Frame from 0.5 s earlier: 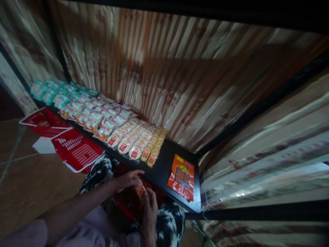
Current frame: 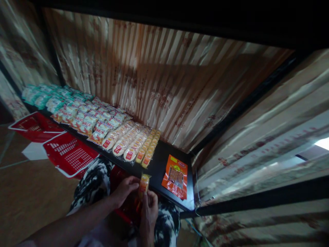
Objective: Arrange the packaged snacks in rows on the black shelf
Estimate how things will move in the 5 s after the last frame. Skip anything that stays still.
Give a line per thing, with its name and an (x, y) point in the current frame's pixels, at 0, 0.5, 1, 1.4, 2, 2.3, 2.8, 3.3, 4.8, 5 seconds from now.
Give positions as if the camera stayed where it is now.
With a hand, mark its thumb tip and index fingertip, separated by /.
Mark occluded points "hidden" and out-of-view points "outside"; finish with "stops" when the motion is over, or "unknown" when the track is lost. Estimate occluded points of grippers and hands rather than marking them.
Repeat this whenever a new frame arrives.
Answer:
small yellow snack packet: (144, 185) (143, 182) (139, 178) (137, 178) (137, 169) (137, 164) (139, 159) (139, 158) (142, 154) (142, 154)
left hand: (140, 186)/(141, 183) (138, 184)/(140, 181) (133, 180)/(137, 179) (131, 181)/(135, 178) (133, 174)/(135, 169) (132, 170)/(136, 162) (133, 166)/(137, 158) (134, 166)/(138, 156) (137, 161)/(141, 151) (137, 161)/(142, 152)

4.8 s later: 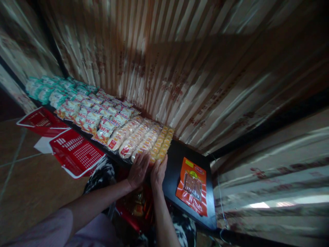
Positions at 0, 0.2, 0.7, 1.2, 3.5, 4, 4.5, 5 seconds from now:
right hand: (160, 160)/(166, 154) (159, 160)/(167, 154) (159, 160)/(167, 155) (161, 174)/(169, 168) unknown

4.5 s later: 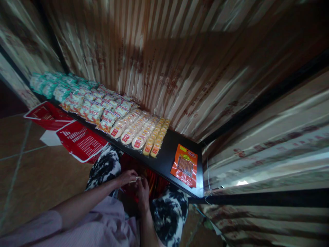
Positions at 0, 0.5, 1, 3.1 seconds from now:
small yellow snack packet: (138, 180) (143, 179) (152, 175) (173, 163)
left hand: (139, 178)/(138, 178) (142, 173)/(142, 176) (151, 171)/(152, 176) (168, 159)/(165, 152)

